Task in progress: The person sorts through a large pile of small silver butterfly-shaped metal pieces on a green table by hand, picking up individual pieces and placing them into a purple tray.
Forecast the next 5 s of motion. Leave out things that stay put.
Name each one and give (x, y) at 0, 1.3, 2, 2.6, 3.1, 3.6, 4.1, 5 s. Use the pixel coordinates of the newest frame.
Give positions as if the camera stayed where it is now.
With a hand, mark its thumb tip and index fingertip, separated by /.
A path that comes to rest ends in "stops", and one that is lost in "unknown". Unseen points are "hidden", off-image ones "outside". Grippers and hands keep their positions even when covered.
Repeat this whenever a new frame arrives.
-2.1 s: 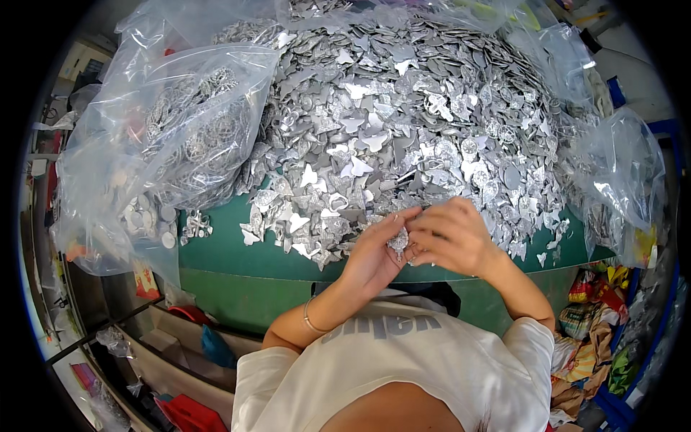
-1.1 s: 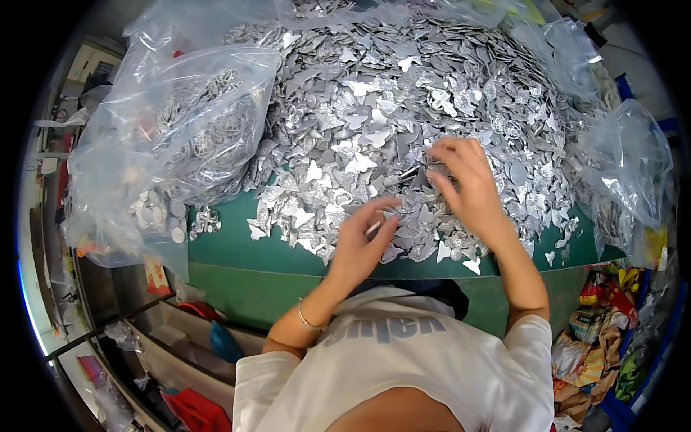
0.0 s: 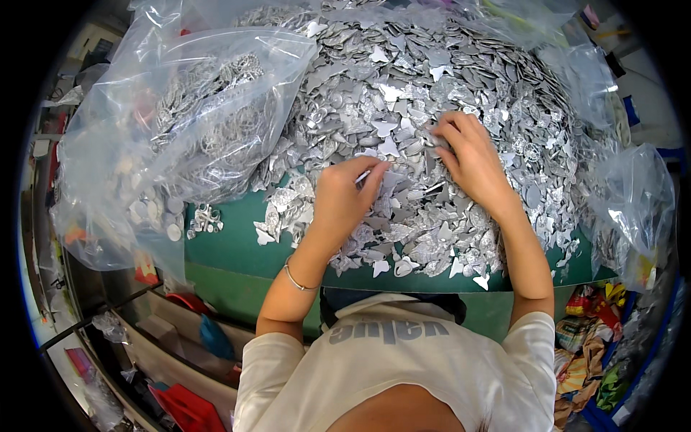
bunch of silver leaf-shaped pieces: (363, 176) (333, 159) hidden hidden hidden hidden hidden (457, 225)
left hand: (385, 167)/(379, 167) (349, 156)/(345, 151) (348, 192)/(347, 172) (387, 208)/(384, 190) (421, 251)/(419, 222) (414, 233)/(416, 216) (409, 225)/(412, 216) (473, 230)/(484, 206)
right hand: (441, 150)/(440, 133) (468, 168)/(474, 158) (423, 244)/(431, 207) (408, 238)/(421, 191) (498, 236)/(491, 233) (481, 234)/(488, 226) (517, 227)/(532, 211) (503, 206)/(514, 202)

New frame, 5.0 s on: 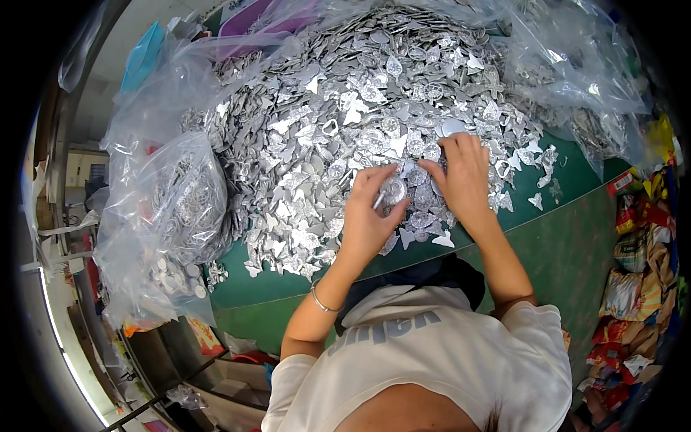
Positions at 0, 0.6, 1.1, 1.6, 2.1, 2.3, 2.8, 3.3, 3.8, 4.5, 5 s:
bunch of silver leaf-shaped pieces: (380, 200) (380, 192) (375, 201) (370, 209) (385, 222) (374, 217) (345, 204) (397, 236) (374, 198) (378, 187) (385, 206)
left hand: (401, 196)/(399, 170) (387, 191)/(394, 166) (385, 187)/(397, 152) (347, 181)/(382, 166) (393, 214)/(398, 188) (380, 211)/(387, 190) (362, 195)/(366, 178) (404, 200)/(421, 193) (396, 191)/(397, 181) (356, 159)/(389, 161) (385, 176)/(393, 156)
right hand: (432, 159)/(441, 148) (500, 159)/(486, 150) (473, 175)/(468, 164) (469, 173)/(476, 149) (453, 184)/(457, 174) (469, 179)/(472, 176) (442, 167)/(456, 158) (456, 164)/(457, 155) (416, 162)/(425, 146) (393, 153)/(386, 139) (396, 125)/(402, 123)

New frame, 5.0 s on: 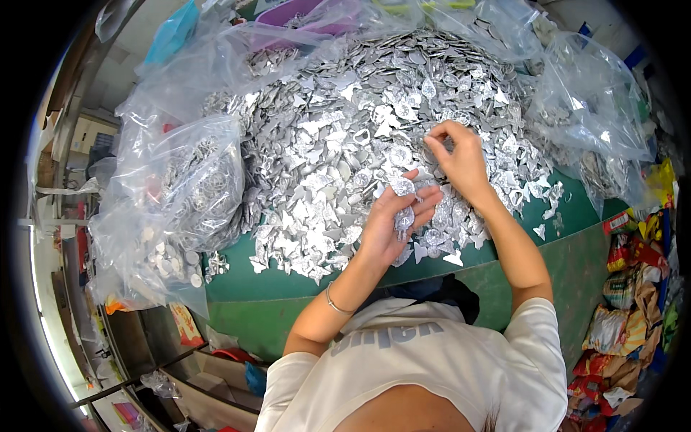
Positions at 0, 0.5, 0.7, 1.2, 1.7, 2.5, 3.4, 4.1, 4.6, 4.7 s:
bunch of silver leaf-shaped pieces: (404, 219) (413, 227) (417, 229) (418, 230) (411, 238) (414, 249) (416, 261) (419, 273) (408, 264) (409, 266)
smooth silver disc: hidden hidden hidden hidden hidden (467, 156) (477, 172) stops
left hand: (408, 191)/(417, 173) (410, 191)/(428, 186) (420, 189)/(430, 176) (415, 193)/(426, 196) (411, 201)/(420, 209) (422, 224)/(422, 207) (425, 231)/(437, 227) (431, 236)/(442, 241) (419, 229)/(428, 233) (420, 231)/(430, 236)
right hand: (425, 144)/(430, 144) (448, 148)/(454, 139) (452, 149)/(453, 147) (434, 154)/(428, 128) (455, 189)/(450, 174) (458, 132)/(460, 126) (475, 167)/(480, 152) (480, 179)/(484, 159) (554, 178)/(552, 168) (543, 183)/(546, 172)

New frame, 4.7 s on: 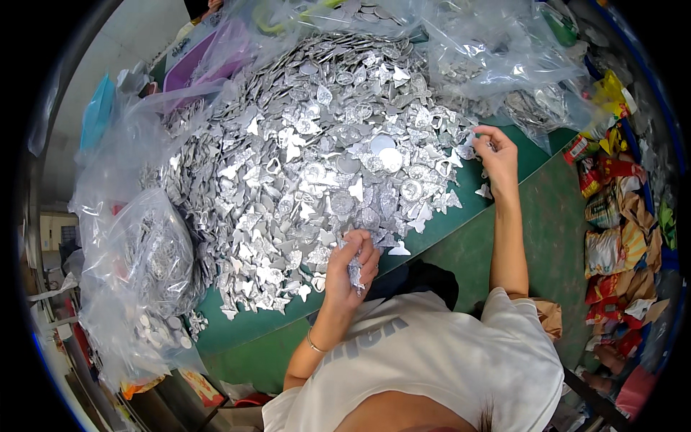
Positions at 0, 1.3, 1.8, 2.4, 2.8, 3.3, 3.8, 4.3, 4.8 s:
bunch of silver leaf-shaped pieces: (355, 272) (362, 275) (363, 280) (370, 276) (375, 274) (293, 220) (252, 225) (235, 218) (233, 212)
round silver openwork pendant: hidden hidden hidden hidden (378, 205) (264, 174) (198, 172) (242, 196) (139, 228)
left hand: (355, 235)/(366, 236) (359, 238)/(370, 238) (360, 244)/(371, 244) (367, 244)/(377, 242) (368, 241)/(381, 235) (277, 196)/(289, 184) (239, 208)/(250, 199) (230, 207)/(235, 194) (228, 204)/(232, 191)
right hand: (473, 141)/(473, 130) (459, 126)/(464, 137) (452, 152)/(450, 164) (420, 162)/(411, 132) (376, 205)/(360, 191) (264, 176)/(255, 171) (198, 175)/(194, 165) (234, 196)/(243, 198) (140, 222)/(136, 220)

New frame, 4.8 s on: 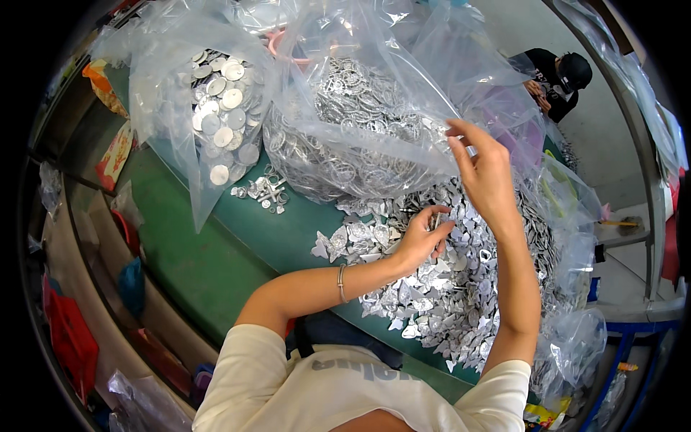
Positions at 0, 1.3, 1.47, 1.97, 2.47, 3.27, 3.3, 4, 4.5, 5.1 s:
bunch of silver leaf-shaped pieces: (434, 221) (404, 213) (409, 219) (418, 235) (429, 241) (436, 313) (435, 315) (425, 326) (422, 327) (412, 331)
left hand: (452, 223)/(450, 214) (421, 219)/(425, 212) (427, 227)/(429, 217) (435, 245)/(438, 238) (441, 247)/(443, 240) (449, 321)/(451, 318) (449, 322)/(451, 319) (439, 334)/(442, 330) (438, 334)/(440, 332) (429, 332)/(433, 330)
right hand: (457, 139)/(452, 127) outside outside outside outside outside/(574, 417) outside/(576, 423) outside/(568, 431) outside/(559, 427) (468, 315)/(479, 310)

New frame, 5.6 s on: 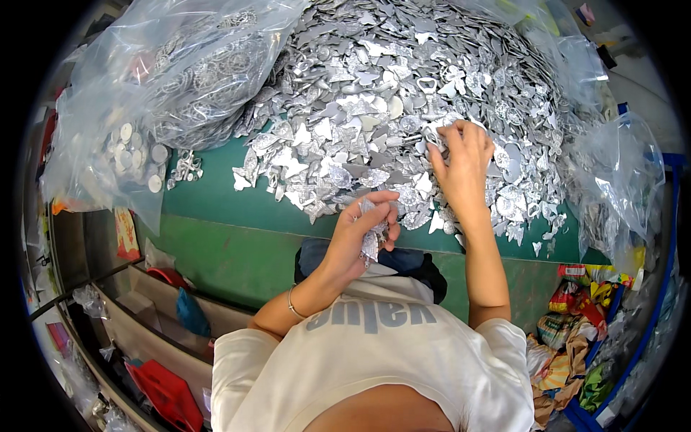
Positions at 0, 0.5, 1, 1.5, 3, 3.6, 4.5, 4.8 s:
bunch of silver leaf-shaped pieces: (371, 232) (360, 234) (348, 233) (339, 241) (597, 224) hidden hidden hidden
left hand: (384, 207)/(397, 196) (374, 218)/(383, 200) (329, 199)/(361, 199) (331, 211)/(347, 200) (329, 192)/(337, 176) (305, 172)/(313, 155) (394, 192)/(407, 164) (414, 193)/(423, 170)
right hand: (435, 146)/(442, 135) (437, 162)/(433, 149) (427, 161)/(421, 148) (351, 188)/(347, 163) (617, 222)/(613, 218) (635, 226)/(640, 225) (502, 156)/(511, 144) (521, 165)/(523, 162)

